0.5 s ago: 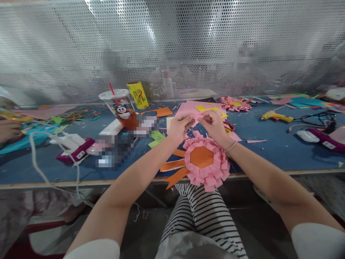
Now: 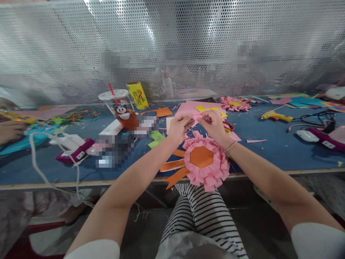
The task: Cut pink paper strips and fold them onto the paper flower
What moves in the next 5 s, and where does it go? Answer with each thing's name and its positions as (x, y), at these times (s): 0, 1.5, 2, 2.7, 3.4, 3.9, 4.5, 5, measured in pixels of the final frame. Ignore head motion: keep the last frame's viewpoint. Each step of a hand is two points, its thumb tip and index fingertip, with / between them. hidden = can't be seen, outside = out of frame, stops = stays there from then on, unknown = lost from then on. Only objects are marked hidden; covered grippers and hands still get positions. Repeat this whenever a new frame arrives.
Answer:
left hand: (192, 115)/(191, 116) (195, 117)/(195, 117) (195, 117)/(194, 117) (194, 117)/(193, 118) (196, 118)/(195, 119) (196, 118)/(195, 119) (201, 122)/(198, 127) (202, 123)/(197, 124)

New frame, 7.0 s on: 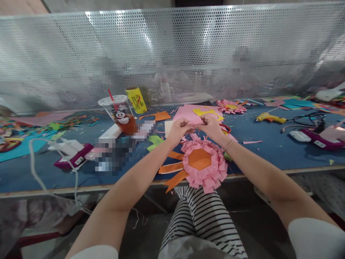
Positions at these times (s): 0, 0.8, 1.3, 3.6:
small pink paper piece: (195, 122) (187, 116) (187, 116) (177, 112)
scissors with yellow and red handles: (225, 129) (215, 130) (214, 129) (200, 130)
left hand: (195, 125)/(190, 125) (185, 120)/(182, 119) (188, 121)/(185, 120) (179, 114)/(177, 115)
right hand: (194, 125)/(198, 123) (211, 129)/(216, 128) (212, 127)/(217, 121) (192, 131)/(196, 129)

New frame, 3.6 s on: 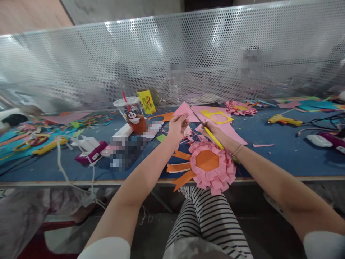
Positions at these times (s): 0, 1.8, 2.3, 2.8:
left hand: (188, 115)/(185, 115) (195, 118)/(192, 120) stops

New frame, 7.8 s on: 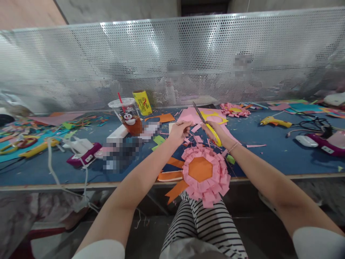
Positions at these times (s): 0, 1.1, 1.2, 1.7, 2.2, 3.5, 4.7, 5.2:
small pink paper piece: (189, 117) (192, 126) (193, 126) (196, 126) stops
scissors with yellow and red handles: (208, 126) (229, 131) stops
left hand: (193, 122)/(191, 124) (190, 128)/(194, 124) (190, 128)/(195, 124) (194, 129)/(197, 125) (198, 128)/(197, 129) (194, 128)/(195, 126) unknown

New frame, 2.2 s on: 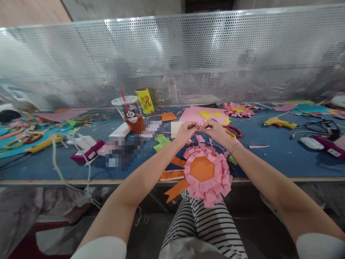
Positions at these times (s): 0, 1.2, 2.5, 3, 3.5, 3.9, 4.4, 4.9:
right hand: (201, 128)/(203, 130) (203, 126)/(202, 124) (203, 126)/(204, 124) (204, 125)/(205, 124) (205, 123)/(205, 119) (205, 123)/(205, 119) (204, 123)/(204, 121) (205, 122)/(206, 122)

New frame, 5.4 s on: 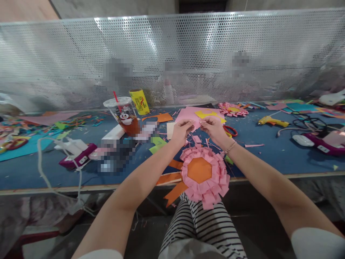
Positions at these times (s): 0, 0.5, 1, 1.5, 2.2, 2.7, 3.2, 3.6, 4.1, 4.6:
left hand: (194, 122)/(192, 122) (194, 121)/(192, 121) (194, 122)/(192, 121) (194, 121)/(191, 121) (194, 121)/(191, 120) (196, 124)/(192, 124) (200, 130)/(196, 129) (201, 131)/(198, 129) (203, 127)/(200, 133) (203, 130)/(198, 134)

